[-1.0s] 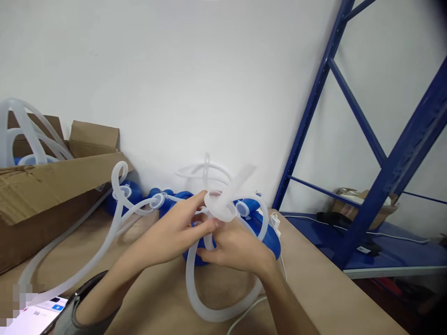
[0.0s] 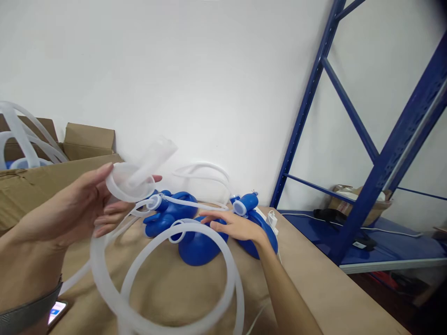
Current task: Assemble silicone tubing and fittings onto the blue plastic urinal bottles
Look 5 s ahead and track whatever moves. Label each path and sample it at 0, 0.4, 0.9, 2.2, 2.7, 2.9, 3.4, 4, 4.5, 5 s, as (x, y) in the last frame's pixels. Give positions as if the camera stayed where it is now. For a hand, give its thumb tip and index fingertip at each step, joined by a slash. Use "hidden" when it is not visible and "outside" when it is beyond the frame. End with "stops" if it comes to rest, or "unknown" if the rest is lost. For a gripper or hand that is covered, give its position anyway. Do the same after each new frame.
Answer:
blue plastic urinal bottle: (201, 242) (201, 242) (201, 242) (205, 240) (204, 241) (202, 241) (206, 244) (206, 246) (208, 247) (207, 250)
coiled silicone tube with cap: (163, 263) (149, 267) (164, 263) (191, 260) (191, 263) (189, 266) (195, 257) (195, 258) (196, 258) (194, 262)
right hand: (207, 222)/(197, 212) (197, 223)/(190, 220) (221, 227)/(214, 213) (224, 236)/(225, 241) (207, 224)/(205, 206) (204, 225)/(202, 208) (203, 230)/(207, 204) (204, 234)/(208, 207) (204, 235)/(207, 207) (203, 239)/(205, 211)

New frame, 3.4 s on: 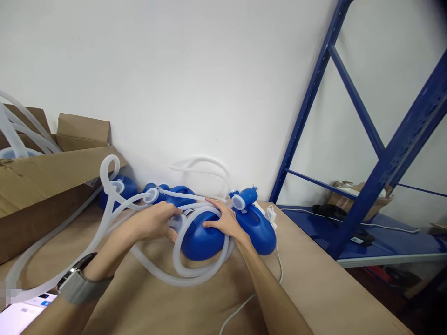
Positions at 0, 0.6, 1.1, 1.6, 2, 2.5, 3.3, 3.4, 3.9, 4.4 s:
blue plastic urinal bottle: (203, 238) (204, 241) (205, 241) (204, 245) (205, 246) (202, 247) (205, 247) (204, 247) (204, 247) (205, 254)
coiled silicone tube with cap: (192, 251) (192, 252) (193, 252) (191, 256) (192, 263) (188, 260) (189, 260) (189, 259) (195, 258) (198, 261)
left hand: (175, 238)/(180, 218) (176, 238)/(188, 216) (177, 237)/(187, 216) (175, 219)/(183, 222) (178, 226)/(184, 229) (173, 235)/(186, 221) (172, 243)/(193, 223) (174, 243)/(194, 223) (168, 238)/(165, 230) (167, 236)/(159, 230)
right hand: (201, 224)/(205, 198) (202, 228)/(206, 201) (202, 230)/(205, 202) (201, 233)/(203, 205) (200, 235)/(201, 207) (199, 235)/(201, 207) (200, 237)/(201, 207) (200, 237)/(201, 206) (198, 237)/(201, 210) (195, 239)/(195, 215)

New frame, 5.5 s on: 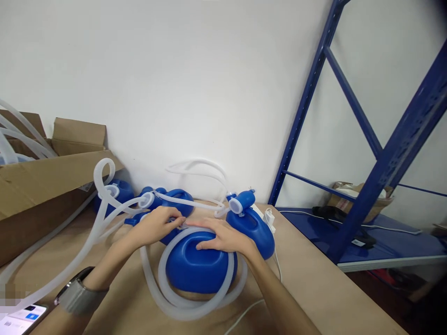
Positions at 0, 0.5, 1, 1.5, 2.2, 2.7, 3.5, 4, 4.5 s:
blue plastic urinal bottle: (200, 264) (199, 266) (199, 267) (199, 268) (199, 269) (199, 266) (201, 263) (206, 254) (322, 177)
coiled silicone tube with cap: (194, 274) (193, 278) (192, 279) (194, 279) (194, 278) (195, 271) (195, 262) (203, 259) (319, 174)
blue receiver cup with handle: (138, 219) (138, 219) (138, 219) (138, 219) (138, 219) hidden hidden (145, 237) (264, 129)
left hand: (186, 217)/(183, 227) (177, 223)/(173, 228) (178, 224)/(172, 225) (180, 226)/(170, 224) (179, 223)/(170, 223) (180, 221)/(180, 219) (150, 253)/(169, 209) (158, 218)/(169, 196) (160, 191)/(163, 172)
right hand: (194, 248)/(185, 221) (198, 243)/(180, 233) (196, 242)/(180, 232) (195, 244)/(181, 233) (195, 245)/(177, 235) (194, 236)/(187, 220) (203, 236)/(198, 202) (208, 232)/(202, 204) (342, 176)/(372, 161)

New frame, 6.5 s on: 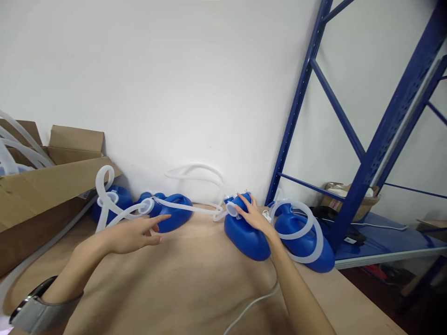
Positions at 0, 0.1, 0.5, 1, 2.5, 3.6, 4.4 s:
blue plastic urinal bottle: (247, 235) (246, 239) (232, 276) (236, 288) stops
blue receiver cup with handle: (241, 203) (239, 205) (218, 225) (213, 228) (214, 229) (201, 230) (200, 234)
white plastic ring: (232, 208) (230, 210) (203, 235) (201, 234) (204, 233) (183, 233) (182, 240)
translucent silicone funnel insert: (232, 208) (230, 210) (201, 235) (199, 234) (155, 238) stops
left hand: (164, 236)/(169, 216) (164, 236)/(170, 216) (197, 240)/(198, 218) (210, 246)/(202, 227) (210, 239)/(205, 244) (193, 229)/(177, 232) (190, 224)/(183, 231)
right hand: (235, 204)/(238, 194) (233, 205)/(236, 197) (227, 237)/(217, 209) (205, 249)/(206, 222) (207, 245)/(203, 221) (191, 246)/(191, 218) (189, 250)/(190, 222)

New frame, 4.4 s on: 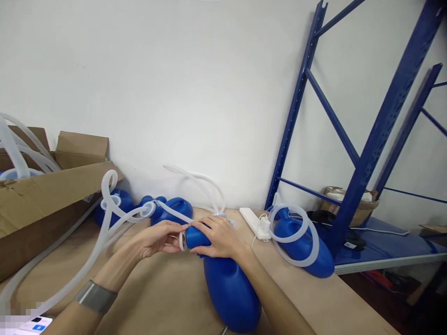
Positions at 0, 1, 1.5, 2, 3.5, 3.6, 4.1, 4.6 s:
blue receiver cup with handle: (200, 237) (196, 239) (188, 226) (179, 227) (166, 214) (167, 217) (177, 216) (173, 233)
white plastic ring: (182, 241) (157, 256) (138, 268) stops
left hand: (190, 227)/(183, 234) (179, 247)/(184, 225) (180, 219)/(181, 223) (169, 217)/(170, 223) (145, 218)/(146, 217) (147, 217)/(155, 213) (176, 198)/(173, 184) (188, 237)/(177, 221)
right hand: (189, 253)/(190, 225) (187, 261)/(188, 225) (213, 209)/(208, 209) (209, 220)/(205, 219) (209, 221)/(200, 205) (204, 226)/(199, 200) (204, 213)/(197, 216) (202, 229)/(213, 240)

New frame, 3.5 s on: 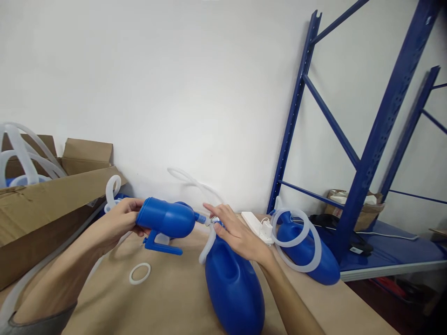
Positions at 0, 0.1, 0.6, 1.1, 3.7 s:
blue receiver cup with handle: (168, 219) (168, 221) (178, 220) (174, 237) (177, 270)
long silicone tube: (200, 186) (200, 188) (201, 190) (205, 192) (205, 200)
left hand: (147, 222)/(148, 222) (149, 221)/(157, 218) (177, 203)/(174, 189) (189, 241)/(179, 225) unknown
right hand: (210, 226)/(201, 209) (205, 230)/(200, 205) (205, 217)/(198, 220) (203, 233)/(214, 245) (219, 222)/(218, 217)

